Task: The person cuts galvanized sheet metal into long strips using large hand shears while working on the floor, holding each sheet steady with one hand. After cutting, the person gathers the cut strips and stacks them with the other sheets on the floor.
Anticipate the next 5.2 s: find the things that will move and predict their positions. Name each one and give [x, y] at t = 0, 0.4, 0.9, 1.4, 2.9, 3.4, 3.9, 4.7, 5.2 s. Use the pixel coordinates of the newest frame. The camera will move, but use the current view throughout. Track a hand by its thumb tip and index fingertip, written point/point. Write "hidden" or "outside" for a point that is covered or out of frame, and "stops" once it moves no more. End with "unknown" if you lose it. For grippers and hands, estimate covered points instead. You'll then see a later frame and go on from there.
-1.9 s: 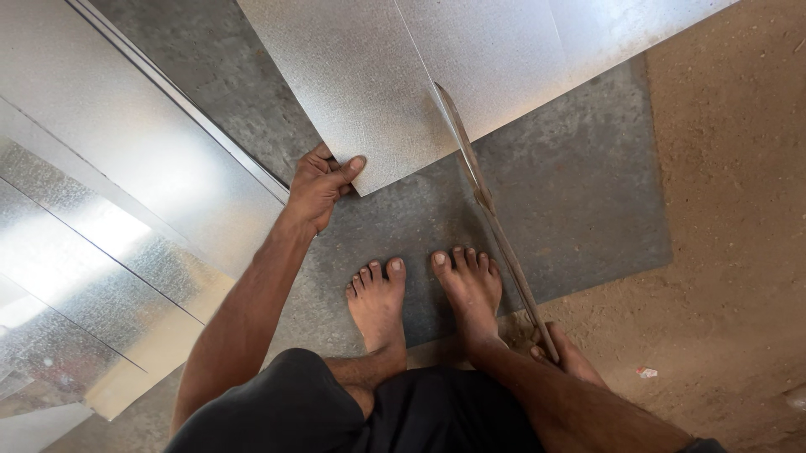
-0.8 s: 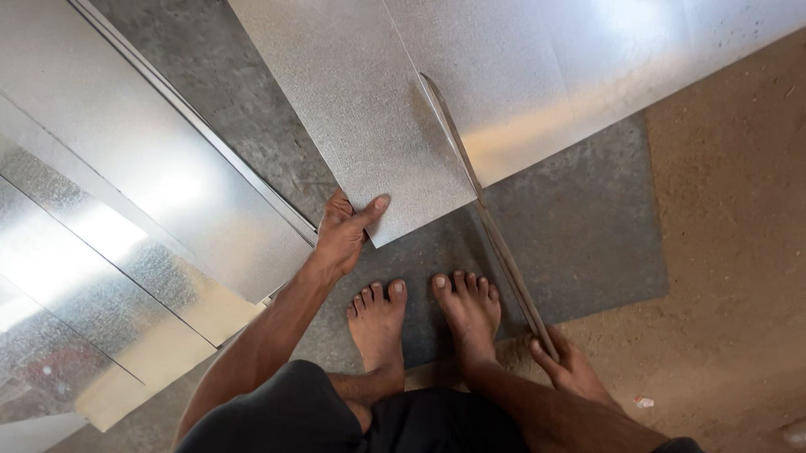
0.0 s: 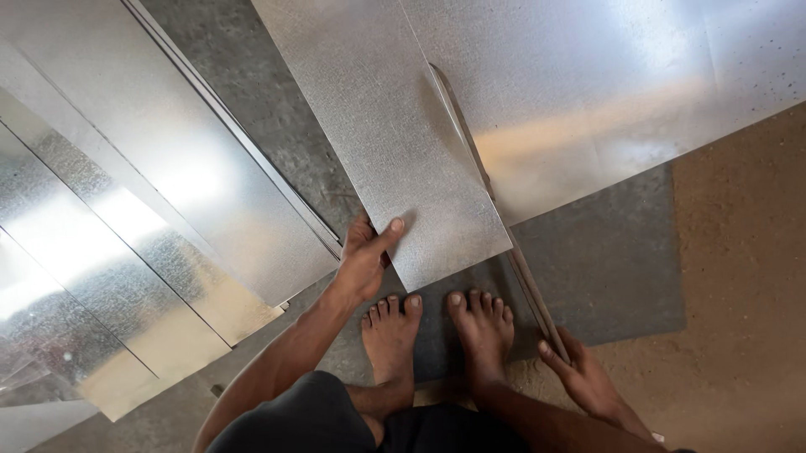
large hand shears: [489, 191] [480, 176] [466, 156] [428, 98] outside outside [345, 1] [441, 234] [430, 227]
large galvanized metal sheet: [542, 101] [550, 96] [532, 89] [536, 62] [595, 54] [595, 54] [595, 54] [595, 54] outside
galvanized metal strip: hidden hidden hidden hidden [350, 143] [355, 155] [253, 106] [211, 131] [211, 131]
left hand: [403, 226]/[403, 212] [402, 222]/[398, 202] [403, 241]/[401, 220] [400, 260]/[400, 235] [398, 283]/[404, 262] [397, 286]/[403, 273] [305, 258]/[300, 240] [408, 248]/[410, 227] [499, 229]/[492, 211]
right hand: [539, 343]/[553, 335] [536, 329]/[539, 326] [525, 323]/[542, 330] [509, 290]/[515, 258] [448, 192]/[463, 165] [433, 159]/[452, 133] [431, 172]/[451, 179] [523, 351]/[534, 327] [519, 320]/[511, 308]

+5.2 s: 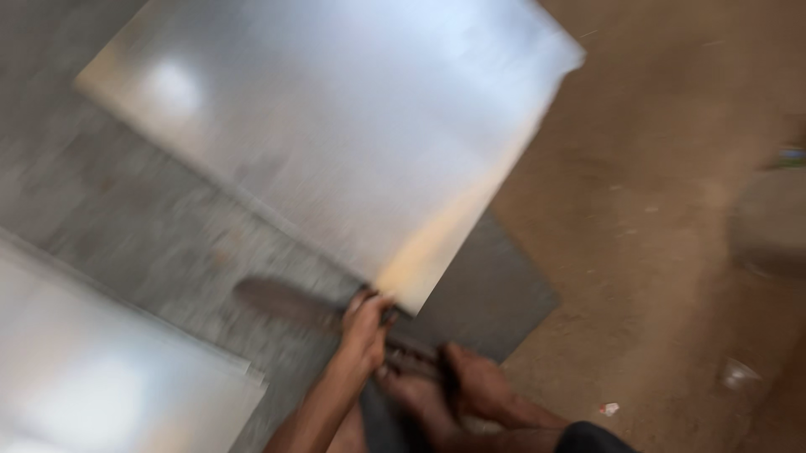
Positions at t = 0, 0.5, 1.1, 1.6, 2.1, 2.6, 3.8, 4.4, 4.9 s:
large hand shears: [338, 320] [434, 341] [417, 305] [410, 306] [412, 306] [414, 306] [410, 293] [391, 269] [345, 234]
large galvanized metal sheet: [353, 120] [329, 100] [348, 195] [347, 206] [352, 199] [353, 194] [363, 179] [370, 171] [357, 148]
left hand: [392, 293]/[383, 282] [321, 262]/[322, 254] [294, 291]/[291, 281] [294, 294]/[290, 282] [295, 295]/[292, 285] [292, 289]/[288, 278] [301, 293]/[293, 282] [325, 312]/[317, 301] [328, 327]/[324, 312]
right hand: [446, 363]/[438, 358] [444, 381]/[446, 368] [397, 363]/[407, 352] [482, 409]/[479, 398] [481, 407]/[478, 396] [484, 399]/[486, 396] [491, 384]/[505, 389] [477, 361]/[495, 369] [446, 336]/[444, 312]

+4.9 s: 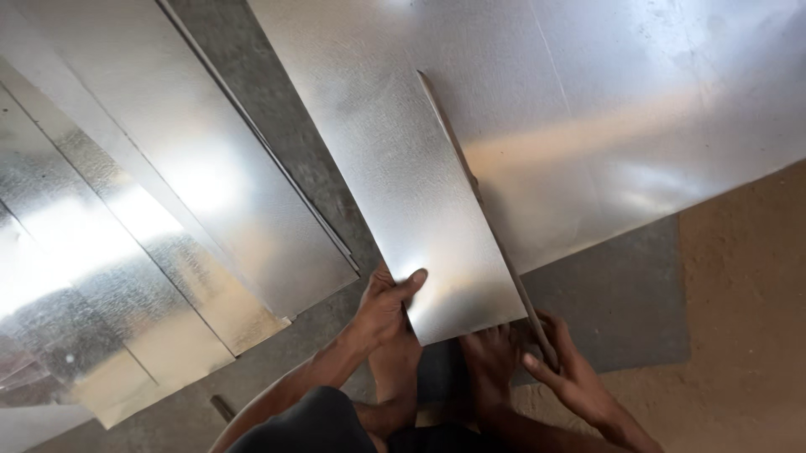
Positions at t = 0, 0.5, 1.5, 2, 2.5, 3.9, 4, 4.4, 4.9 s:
large hand shears: [476, 186] [476, 183] [424, 81] [424, 85] [393, 29] [462, 230] [456, 242] [441, 248] [444, 251]
large galvanized metal sheet: [554, 113] [546, 124] [605, 95] [598, 84] [603, 89] [587, 127] [587, 127] [581, 164] [611, 157]
galvanized metal strip: hidden hidden [388, 164] [384, 166] [388, 172] [219, 162] stops
left hand: [422, 275]/[423, 257] [422, 276]/[426, 262] [426, 299]/[430, 284] [429, 290]/[432, 281] [428, 297]/[431, 290] [281, 261]/[218, 259] [334, 268]/[304, 249] [513, 269]/[488, 249] [552, 260]/[541, 247]
right hand: [529, 345]/[535, 313] [530, 339]/[537, 336] [500, 270]/[515, 231] [489, 256]/[496, 238] [470, 217]/[477, 197] [539, 364]/[552, 353] [539, 377]/[550, 367] [522, 378]/[539, 373] [523, 378]/[541, 372]

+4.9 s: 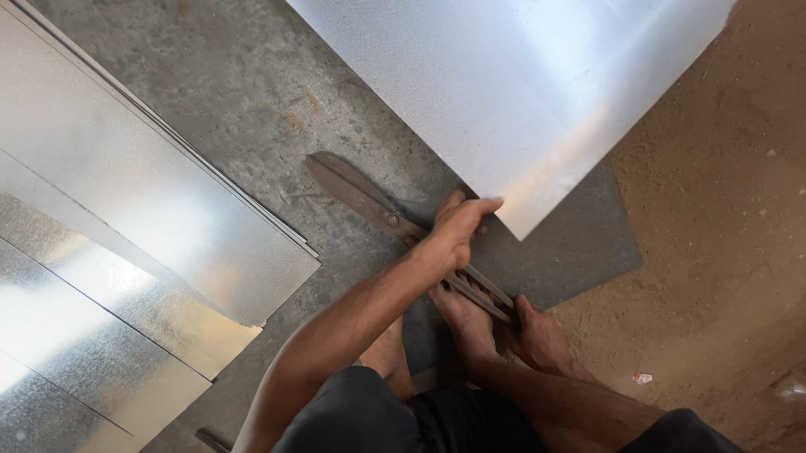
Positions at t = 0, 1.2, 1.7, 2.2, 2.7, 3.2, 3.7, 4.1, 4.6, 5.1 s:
large hand shears: [401, 224] [483, 268] [454, 221] [449, 221] [449, 222] [450, 213] [445, 196] [441, 194] [429, 180] [392, 131]
large galvanized metal sheet: [523, 82] [403, 77] [403, 113] [398, 117] [397, 98] [424, 109] [433, 113] [433, 115] [444, 117] [450, 86]
left hand: [499, 200]/[487, 194] [324, 168]/[325, 158] [337, 190]/[335, 179] [333, 190]/[331, 178] [335, 178]/[326, 162] [365, 217]/[350, 199] [383, 243]/[380, 230] [356, 205]/[352, 194] [382, 243]/[378, 229] [378, 249]/[371, 230]
right hand: [502, 325]/[518, 315] [434, 287]/[441, 284] [521, 359]/[513, 352] [514, 352]/[511, 349] [514, 349]/[528, 360] [519, 341]/[520, 337] [521, 328]/[521, 324] [510, 321]/[528, 333] [505, 307]/[513, 303] [494, 277]/[490, 248]

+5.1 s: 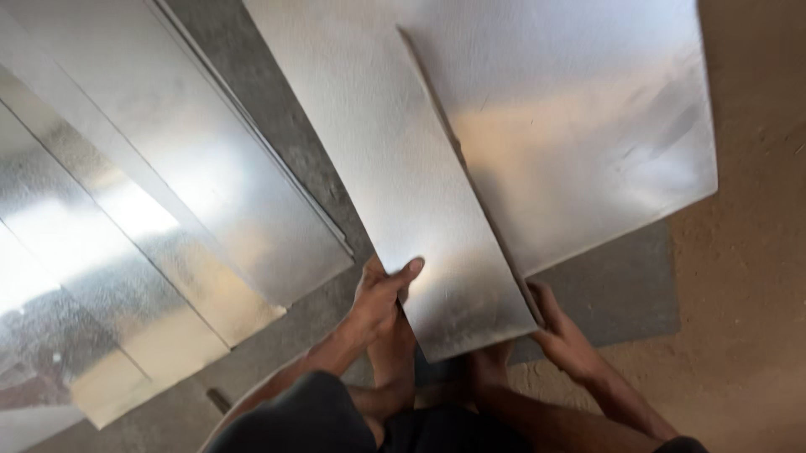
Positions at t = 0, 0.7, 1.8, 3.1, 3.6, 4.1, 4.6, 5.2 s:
large hand shears: [458, 151] [430, 91] [399, 37] [419, 205] [421, 204] [421, 204] [510, 319] [513, 259]
large galvanized metal sheet: [529, 120] [563, 105] [550, 82] [540, 101] [504, 51] [526, 87] [440, 82] [420, 20]
galvanized metal strip: [397, 176] [387, 171] [357, 183] [186, 137] stops
left hand: [419, 264]/[415, 243] [417, 269]/[419, 255] [422, 271]/[425, 271] [237, 237]/[204, 228] [433, 290]/[440, 276] [458, 275]/[456, 245] [422, 281]/[428, 277] [378, 156]/[382, 147]
right hand: [528, 317]/[528, 283] [508, 272]/[517, 250] [482, 219]/[487, 215] [520, 331]/[531, 312] [695, 208]/[677, 213] [753, 217]/[735, 231] [510, 329]/[529, 302] [478, 353]/[490, 322]

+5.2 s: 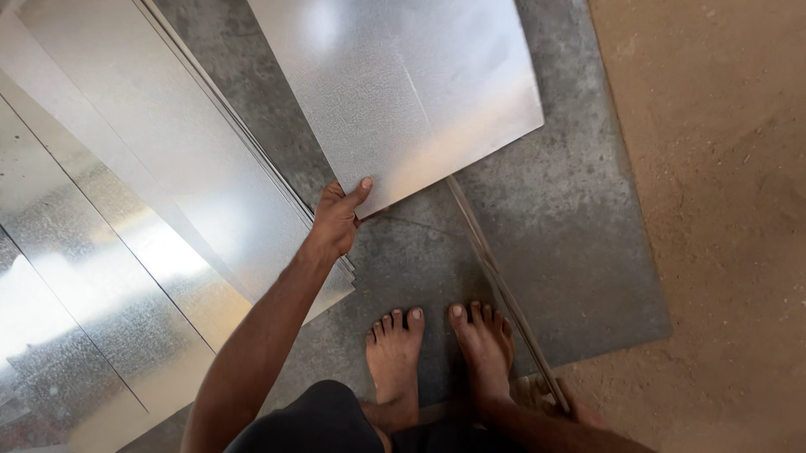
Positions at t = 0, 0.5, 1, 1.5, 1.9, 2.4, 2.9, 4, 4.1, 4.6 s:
large hand shears: [491, 267] [483, 239] [479, 234] [480, 236] [480, 238] [483, 239] [478, 228] [470, 228] [466, 218] [444, 179]
large galvanized metal sheet: [403, 76] [405, 107] [411, 119] [411, 117] [412, 116] [423, 137] [429, 147] [429, 171] [428, 166] [435, 167]
left hand: [370, 182]/[374, 176] [381, 204]/[382, 200] [380, 204]/[380, 199] [377, 202]/[377, 196] [381, 195]/[375, 185] [403, 238]/[392, 224] [414, 268]/[412, 257] [414, 272]/[410, 259] [412, 268]/[410, 255] [416, 282]/[415, 274]
right hand: [468, 364]/[478, 335] [543, 392]/[536, 374] [539, 390]/[539, 366] [539, 385]/[544, 372] [541, 387]/[551, 392] [544, 384]/[545, 370] [548, 382]/[549, 369] [531, 373]/[545, 385] [528, 360]/[536, 365] [521, 346]/[527, 331]

